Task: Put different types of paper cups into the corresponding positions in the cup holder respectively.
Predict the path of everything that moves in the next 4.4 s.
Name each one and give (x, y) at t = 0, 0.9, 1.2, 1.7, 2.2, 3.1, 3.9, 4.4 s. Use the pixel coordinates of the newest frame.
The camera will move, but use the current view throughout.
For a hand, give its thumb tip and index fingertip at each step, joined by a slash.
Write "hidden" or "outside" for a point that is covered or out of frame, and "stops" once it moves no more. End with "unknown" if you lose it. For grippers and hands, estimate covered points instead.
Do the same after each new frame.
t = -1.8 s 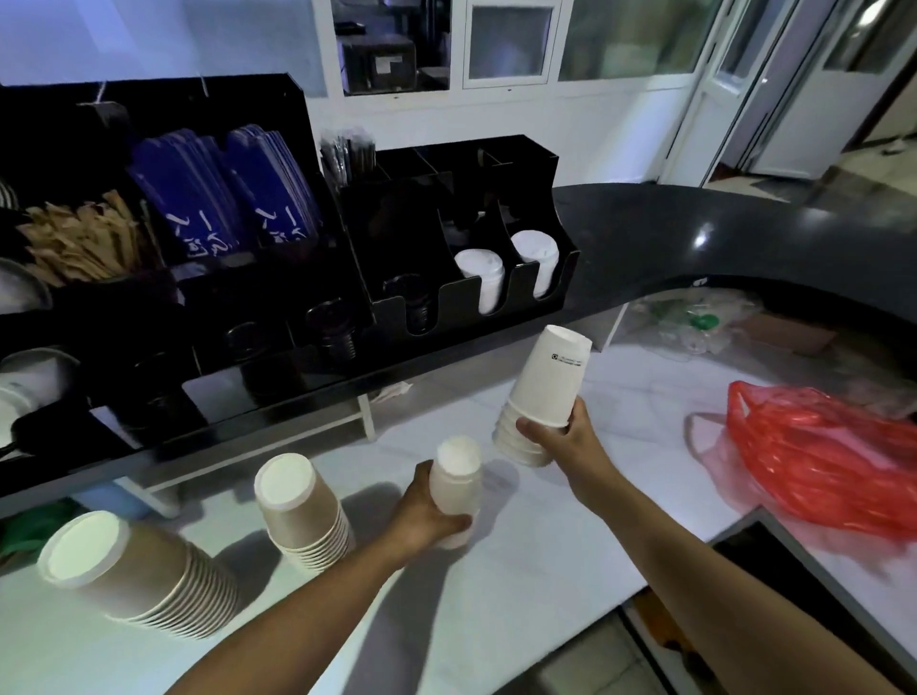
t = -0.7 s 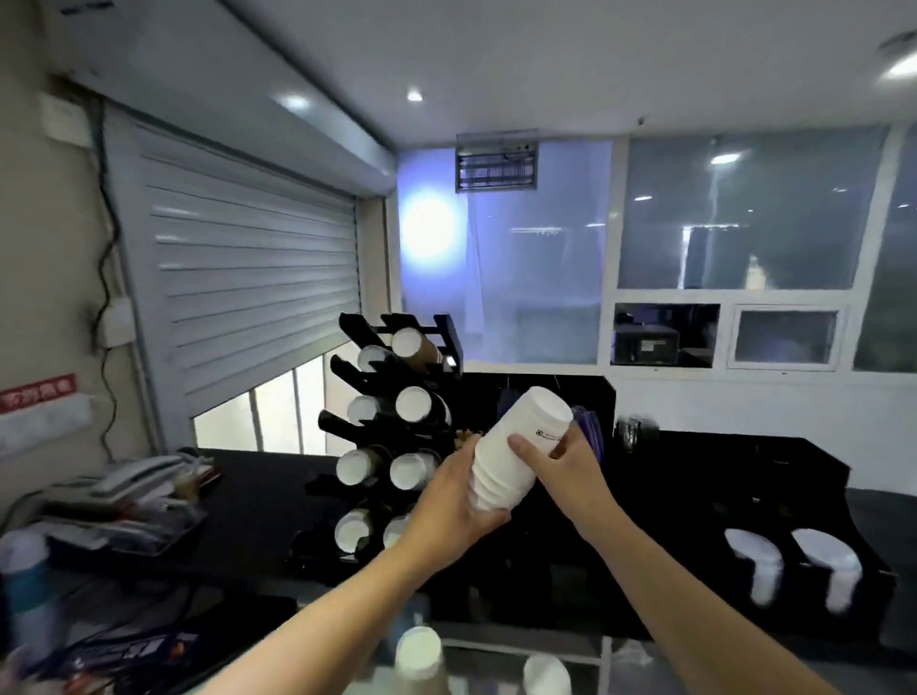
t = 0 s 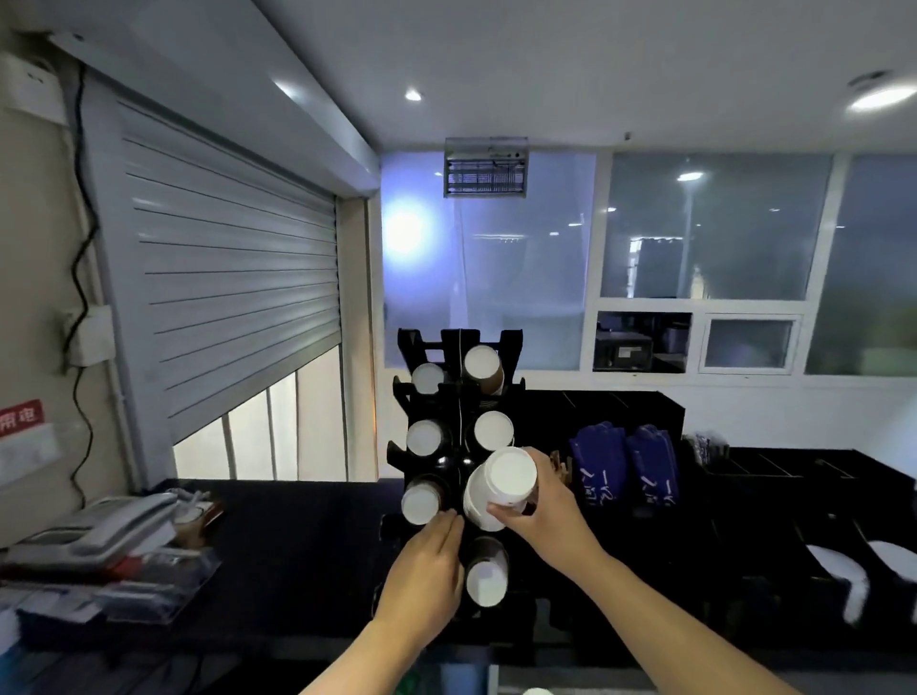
white paper cup stack with logo: (500, 487) (486, 501) stops
white paper cup stack: (537, 692) hidden hidden hidden hidden outside (742, 574) (538, 542)
left hand: (448, 575)/(457, 528) (456, 565)/(460, 529) (456, 565)/(459, 530) (459, 548)/(459, 511) (546, 568)/(540, 569) outside (765, 632)/(700, 551) (470, 635)/(459, 581)
right hand: (486, 510)/(510, 451) (472, 514)/(488, 468) (469, 513)/(488, 468) (492, 548)/(500, 484) (573, 534)/(592, 544) outside (758, 607)/(761, 522) (543, 583)/(566, 499)

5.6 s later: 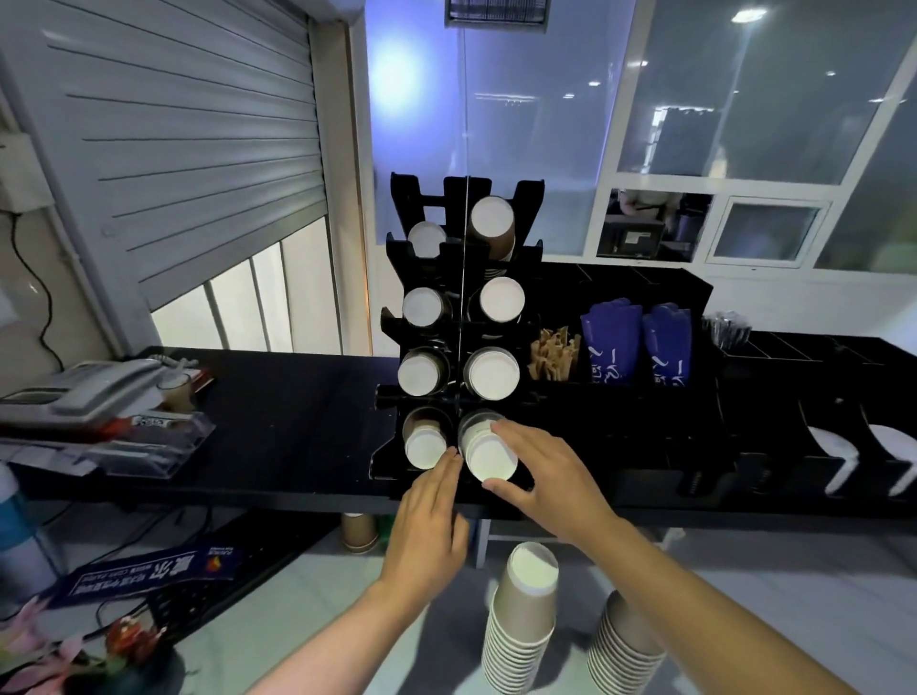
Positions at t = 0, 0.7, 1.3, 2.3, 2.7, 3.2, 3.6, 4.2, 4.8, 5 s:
brown paper cup stack: (628, 628) (628, 628) (628, 628) (628, 628) (628, 628) (642, 600) (716, 592) (751, 601) (780, 598) (809, 596)
brown paper cup stack: (619, 671) (619, 671) (619, 671) (619, 671) (619, 671) (627, 671) outside outside outside (687, 679)
left hand: (453, 519)/(456, 456) (462, 498)/(461, 455) (451, 490)/(459, 455) (467, 491)/(461, 447) (580, 547)/(581, 541) (628, 646)/(626, 598) outside/(671, 629) outside outside/(720, 663) outside/(682, 656)
right hand: (487, 481)/(496, 423) (511, 496)/(518, 435) (523, 492)/(523, 455) (495, 457)/(508, 423) (632, 511)/(620, 516) (653, 638)/(656, 564) (732, 579)/(740, 554) (741, 606)/(745, 601) (772, 586)/(787, 593) (798, 589)/(814, 589)

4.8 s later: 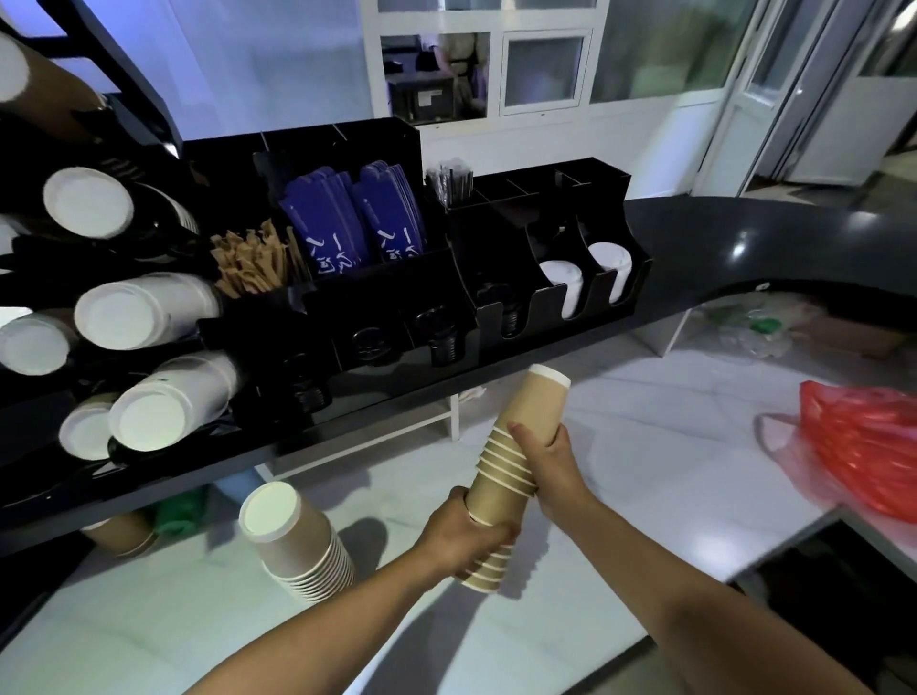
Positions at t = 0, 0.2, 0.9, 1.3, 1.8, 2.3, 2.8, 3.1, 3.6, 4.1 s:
brown paper cup stack: (524, 427) (543, 417) (522, 413) (396, 304) outside outside outside outside outside outside
brown paper cup stack: (491, 535) (469, 523) (465, 507) (460, 534) hidden hidden hidden hidden hidden hidden
left hand: (517, 530)/(483, 502) (486, 547)/(461, 508) (499, 512)/(443, 453) (424, 374)/(374, 302) outside outside outside outside outside (32, 265)/(48, 276)
right hand: (508, 423)/(530, 420) (527, 417)/(548, 408) (508, 432)/(533, 393) (379, 342)/(401, 278) outside outside outside outside outside (80, 206)/(117, 225)

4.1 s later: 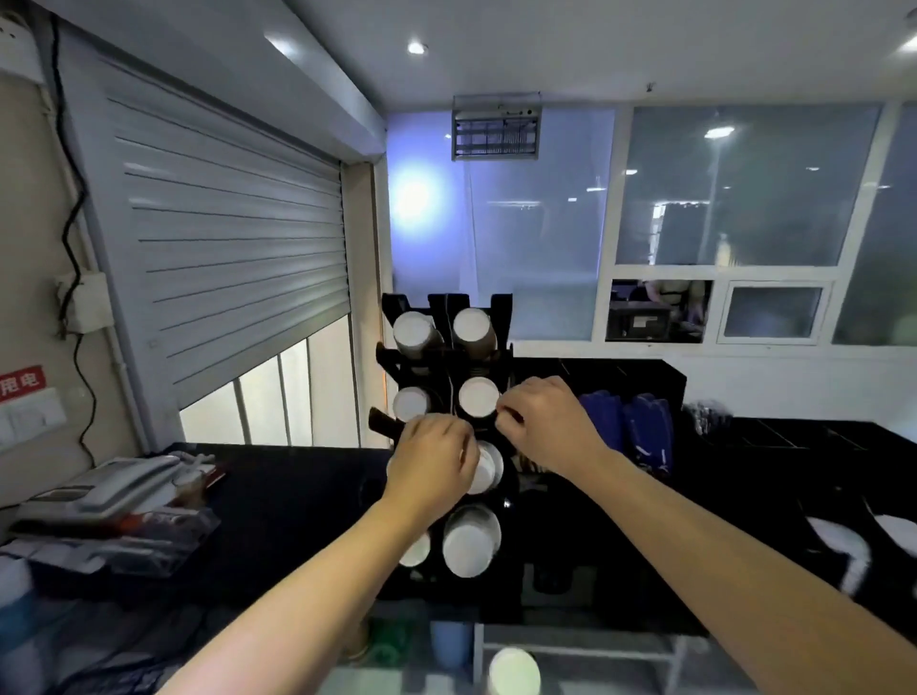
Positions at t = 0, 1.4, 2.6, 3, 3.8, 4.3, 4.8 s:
brown paper cup stack: hidden (713, 691) (398, 380) (398, 377) (410, 399) stops
left hand: (469, 439)/(467, 445) outside/(664, 642) (371, 460)/(381, 420) (376, 460)/(383, 422) (377, 458)/(381, 418) (393, 468)/(397, 432) outside/(496, 677)
right hand: (506, 413)/(512, 424) outside/(701, 613) (391, 399)/(414, 342) (391, 393)/(413, 337) (400, 415)/(417, 371) (448, 430)/(439, 409) (540, 673)/(543, 635)

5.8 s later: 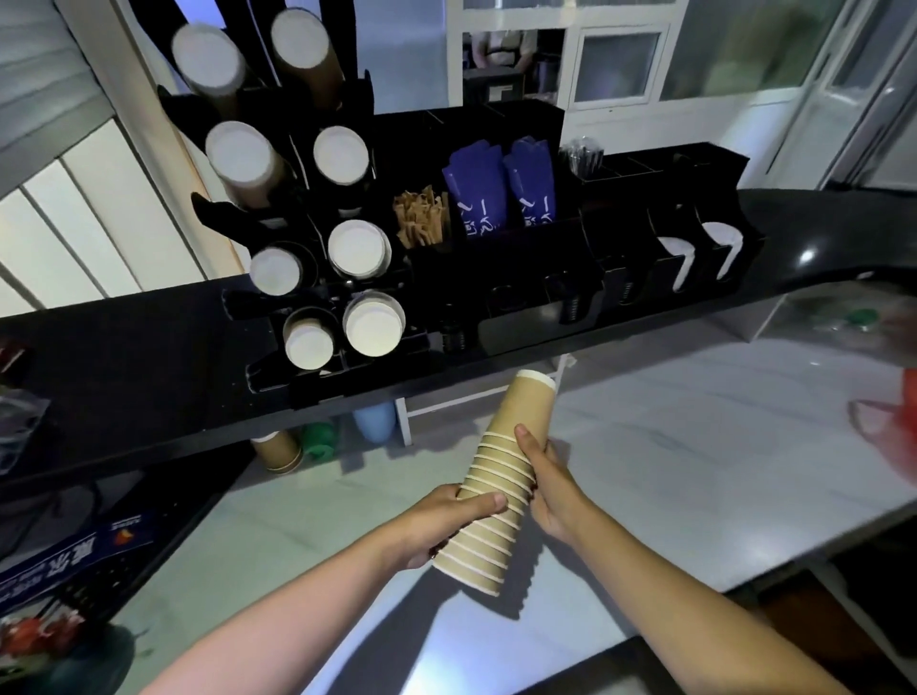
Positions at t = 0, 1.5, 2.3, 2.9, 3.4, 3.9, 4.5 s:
brown paper cup stack: (517, 430) (549, 338) (249, 187) (272, 252) stops
brown paper cup stack: (480, 539) (492, 476) (492, 476) (492, 476) (492, 476) (492, 476) (500, 472)
left hand: (507, 504)/(503, 507) (555, 415)/(511, 335) (241, 307)/(205, 251) (242, 346)/(237, 294) (247, 332)/(239, 293) (329, 352)/(327, 311) (495, 492)/(494, 440)
right hand: (510, 432)/(511, 432) (532, 368)/(560, 321) (223, 185)/(258, 88) (283, 283)/(261, 205) (268, 287)/(254, 219) (337, 279)/(331, 268) (501, 479)/(508, 436)

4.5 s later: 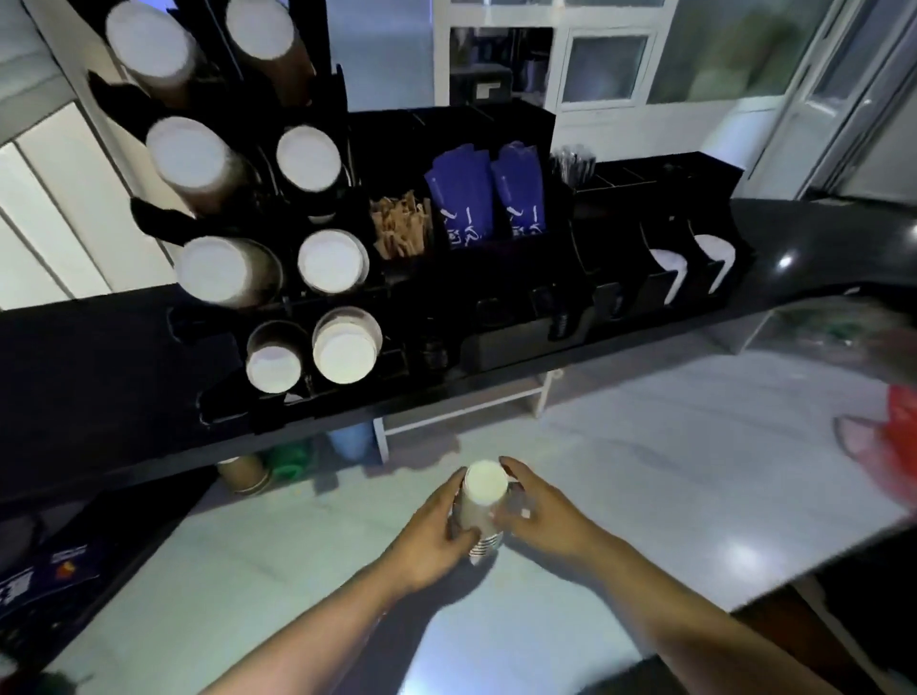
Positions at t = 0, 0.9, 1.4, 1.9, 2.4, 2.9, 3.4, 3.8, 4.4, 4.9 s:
brown paper cup stack: (483, 507) (395, 496) (216, 373) (226, 369) (245, 371) (237, 370) (249, 368) stops
left hand: (477, 528)/(477, 470) (402, 534)/(369, 457) (201, 448)/(194, 386) (219, 468)/(222, 404) (219, 470)/(220, 407) (207, 440)/(201, 389) (212, 414)/(200, 391) (206, 413)/(199, 388) (225, 403)/(197, 382) (235, 371)/(232, 388)
right hand: (484, 515)/(491, 465) (387, 519)/(403, 446) (213, 402)/(253, 301) (232, 404)/(232, 315) (276, 421)/(256, 347) (254, 412)/(243, 336) (393, 376)/(405, 338) (398, 362)/(402, 340) (387, 362)/(408, 327) (346, 348)/(364, 346)

